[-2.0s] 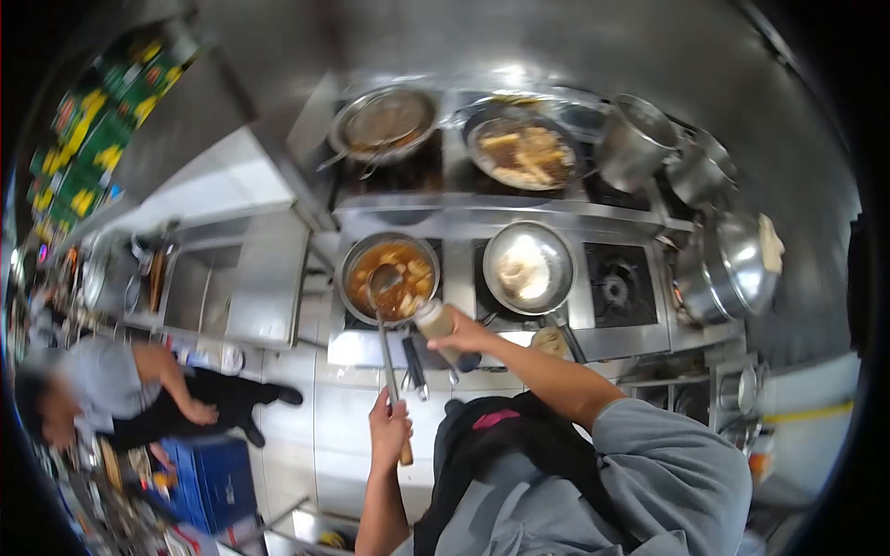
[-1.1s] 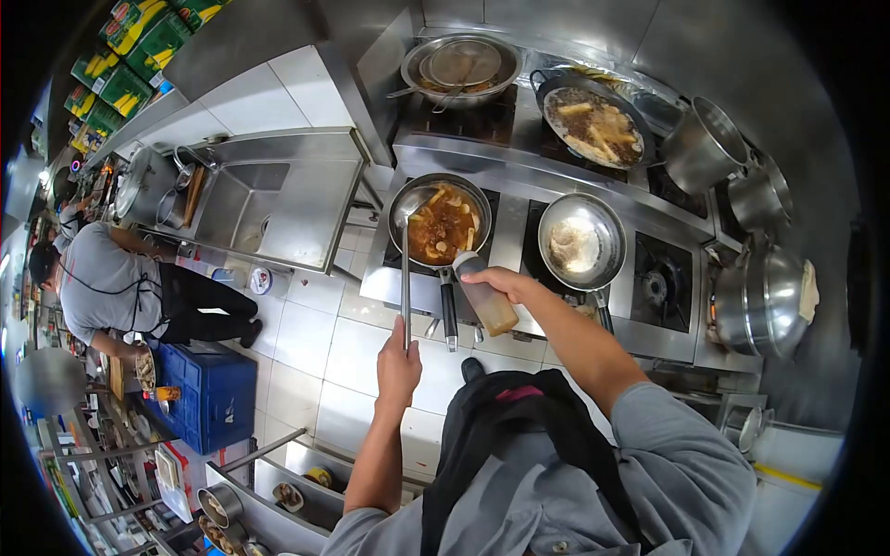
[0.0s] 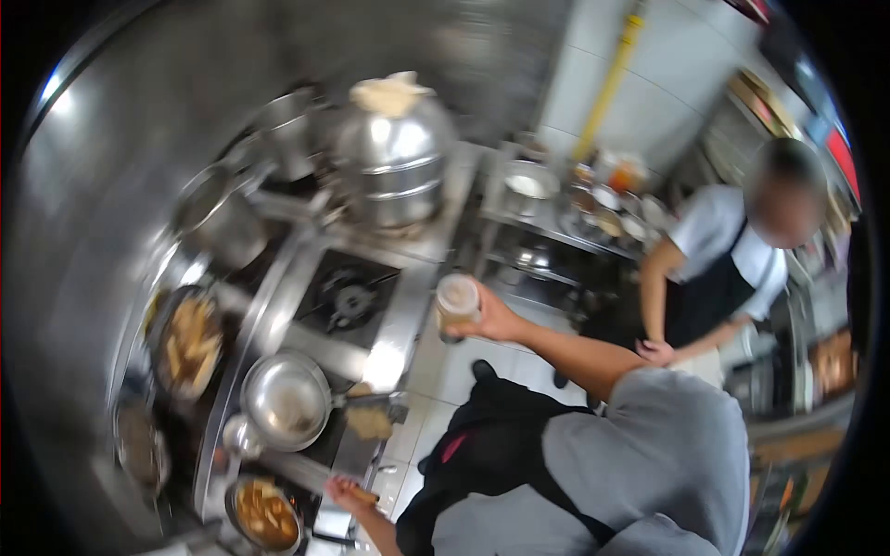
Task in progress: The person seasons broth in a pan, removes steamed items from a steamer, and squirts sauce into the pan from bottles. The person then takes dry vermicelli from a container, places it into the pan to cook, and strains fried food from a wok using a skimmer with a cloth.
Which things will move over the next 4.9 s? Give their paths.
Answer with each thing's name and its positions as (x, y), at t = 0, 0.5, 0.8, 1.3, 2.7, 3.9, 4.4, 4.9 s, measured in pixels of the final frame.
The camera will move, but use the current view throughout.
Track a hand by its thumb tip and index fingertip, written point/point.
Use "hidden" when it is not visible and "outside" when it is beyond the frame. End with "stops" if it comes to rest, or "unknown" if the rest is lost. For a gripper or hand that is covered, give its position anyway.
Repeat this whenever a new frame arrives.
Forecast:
steel ladle with wooden handle: (289, 464) (306, 470) stops
plastic squeeze bottle: (456, 306) (586, 127) hidden hidden hidden hidden hidden hidden
left hand: (327, 481)/(333, 480) (363, 469)/(353, 465) (424, 492)/(411, 497) (486, 499)/(478, 501) (647, 535)/(652, 542) (659, 555)/(665, 553) (677, 555)/(680, 546) unknown
right hand: (452, 333)/(451, 285) (573, 138)/(578, 137) (571, 145)/(578, 143) (456, 302)/(441, 295) unknown

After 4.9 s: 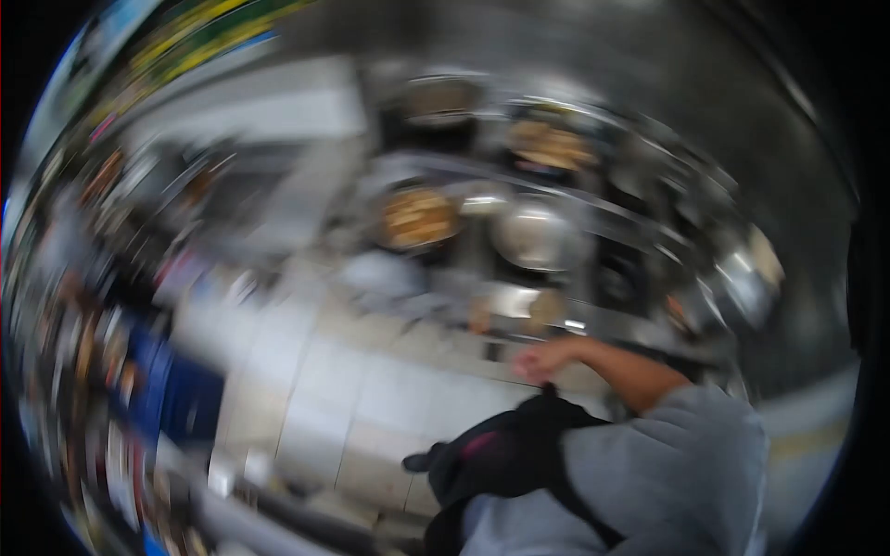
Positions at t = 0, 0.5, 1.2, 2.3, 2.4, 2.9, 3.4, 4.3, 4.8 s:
bamboo basket of dumplings: outside (495, 355) (731, 231) hidden hidden hidden hidden hidden hidden
domed steel steamer lid: (741, 278) (747, 263) (781, 265) (744, 269) (747, 267) (747, 270) (747, 270) hidden hidden
cream cloth: (765, 257) (768, 246) (806, 273) (766, 252) (767, 247) (767, 253) (767, 253) hidden hidden

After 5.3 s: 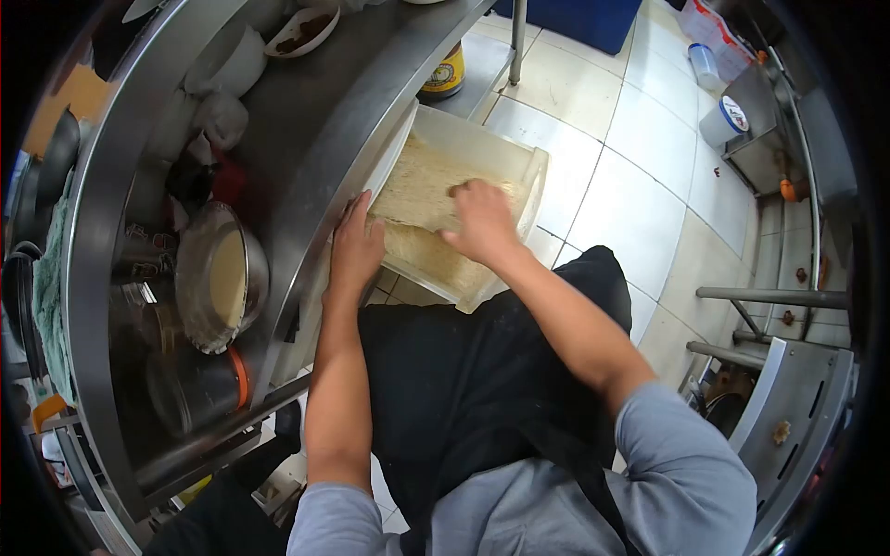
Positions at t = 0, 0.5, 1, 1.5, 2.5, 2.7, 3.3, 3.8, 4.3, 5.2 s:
white plastic container lid: (389, 160) (374, 177) stops
dry vermicelli bundle: (431, 195) (444, 217) (442, 191) (437, 193) (439, 304) (451, 296) (489, 242) (489, 237) (505, 230) (536, 234)
left hand: (380, 219)/(366, 192) (429, 225)/(426, 212) (430, 204)/(427, 203) (438, 192)/(434, 192) (396, 301)/(410, 278) (404, 297)/(415, 265) (459, 240)/(418, 214) (407, 180)/(416, 172) (383, 184)/(399, 175) (422, 190)/(415, 195)
right hand: (455, 229)/(462, 190) (462, 165)/(454, 148) (465, 171)/(464, 159) (464, 182)/(457, 165) (476, 188)/(472, 166) (516, 219)/(495, 218) (518, 205)/(482, 212) (508, 214)/(486, 203) (538, 219)/(504, 206) (568, 227)/(552, 201)

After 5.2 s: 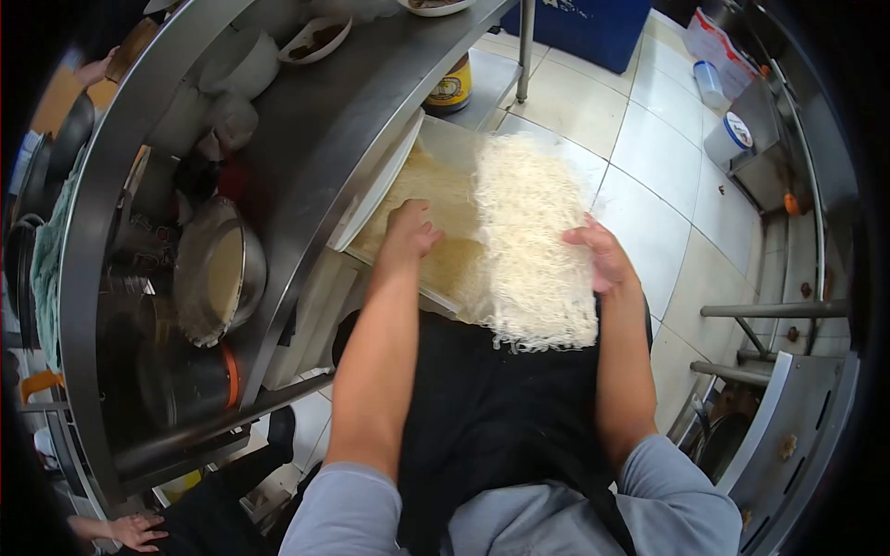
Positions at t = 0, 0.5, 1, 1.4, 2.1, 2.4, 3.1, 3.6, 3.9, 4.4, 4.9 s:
dry vermicelli bundle: (537, 243) (596, 244) (559, 232) (487, 245) hidden hidden (511, 216) (481, 254) (481, 258) (505, 224) (504, 226)
dry vermicelli sheet: (438, 222) (459, 199) (442, 310) (424, 334) (448, 229) (456, 228) (417, 242) (424, 259) (423, 249) (426, 227) (460, 230)
left hand: (424, 200)/(418, 205) (426, 196)/(425, 195) (392, 288)/(414, 276) (383, 314)/(385, 279) (438, 208)/(444, 190) (445, 209)/(427, 188) (430, 229)/(421, 221) (402, 234)/(398, 235) (398, 226)/(390, 223) (433, 218)/(405, 198) (474, 221)/(464, 208)
right hand: (568, 236)/(553, 210) (632, 238)/(613, 207) (586, 213)/(574, 195) (477, 213)/(474, 219) (459, 202)/(454, 196) (457, 209)/(461, 190) (497, 178)/(498, 164) (458, 205)/(477, 188) (472, 220)/(496, 207) (506, 204)/(499, 195) (529, 205)/(524, 192)

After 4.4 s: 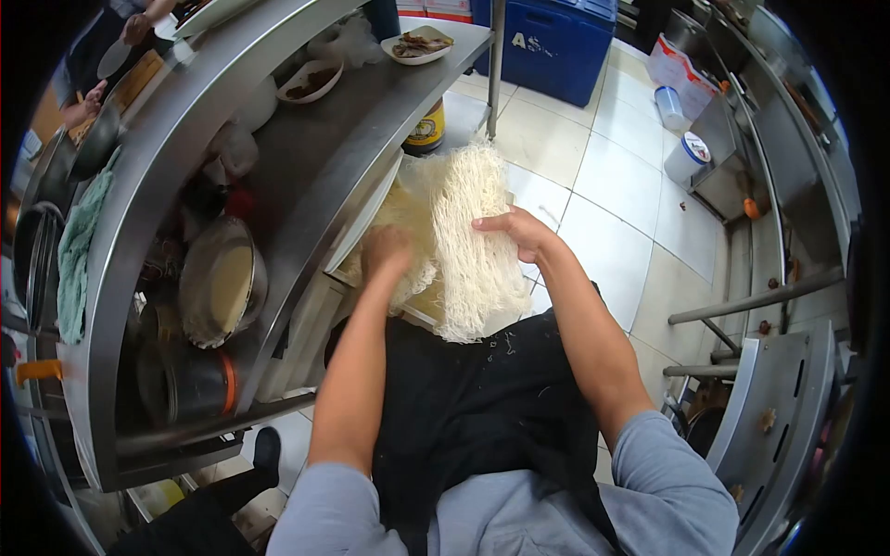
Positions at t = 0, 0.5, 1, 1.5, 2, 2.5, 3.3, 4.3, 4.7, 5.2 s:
translucent plastic container: (414, 229) (414, 229) (414, 229) (414, 229) (429, 226) (402, 210) hidden hidden hidden hidden
white plastic container lid: (364, 213) (364, 213) (364, 213) (364, 213) (377, 195) (376, 196) hidden hidden hidden hidden
dry vermicelli bundle: (473, 243) (472, 246) (477, 239) (476, 247) (487, 283) (432, 264) hidden hidden hidden hidden
dry vermicelli sheet: (406, 250) (435, 250) (421, 260) hidden hidden hidden hidden hidden hidden hidden
left hand: (412, 242)/(388, 226) (447, 242)/(439, 232) (423, 235)/(419, 218) (406, 227)/(411, 220) (362, 239)/(353, 227) (357, 264)/(349, 246) unknown
right hand: (473, 226)/(468, 219) (493, 226)/(489, 217) (509, 230)/(484, 214) (497, 228)/(477, 225) (510, 287)/(486, 279) (450, 265)/(432, 258) unknown

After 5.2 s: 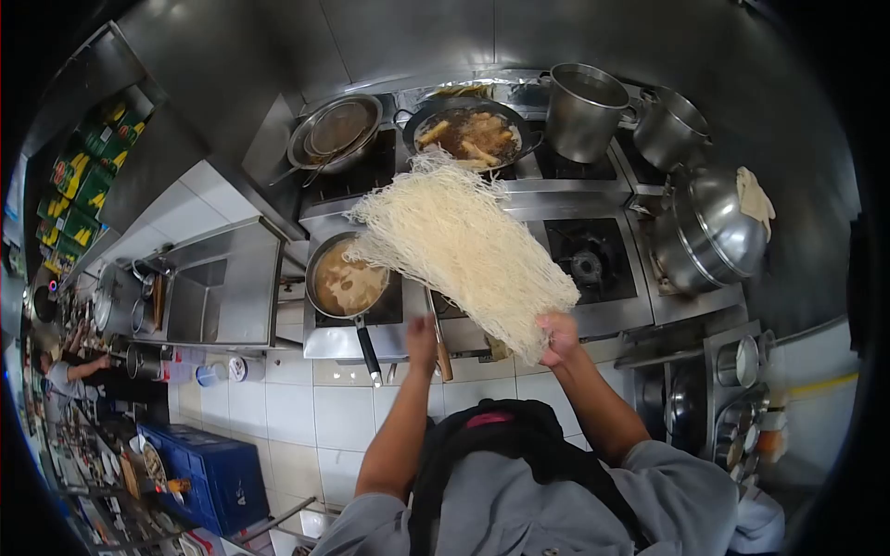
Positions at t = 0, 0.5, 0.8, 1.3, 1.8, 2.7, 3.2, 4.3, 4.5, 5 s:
steel ladle with wooden handle: (434, 320) (411, 286) (330, 313) (310, 337) (292, 334) (302, 311) (326, 314) (319, 312) (323, 313) (323, 320)
dry vermicelli bundle: (466, 253) (502, 262) (463, 274) (385, 269) (369, 276) (373, 280) (363, 290) (355, 283) (356, 283) (353, 290)
left hand: (432, 317)/(431, 317) (427, 342)/(424, 337) (339, 375)/(333, 362) (317, 389)/(311, 367) (294, 380)/(293, 363) (282, 355)/(291, 339) (311, 358)/(310, 342) (310, 358)/(307, 341) (317, 364)/(311, 345) (320, 363)/(314, 345)
right hand: (542, 321)/(516, 284) (562, 338)/(548, 302) (517, 331)/(508, 300) (435, 283)/(423, 275) (399, 262)/(400, 261) (396, 274)/(418, 244) (383, 281)/(399, 250) (375, 273)/(379, 241) (377, 274)/(380, 241) (372, 271)/(369, 242)

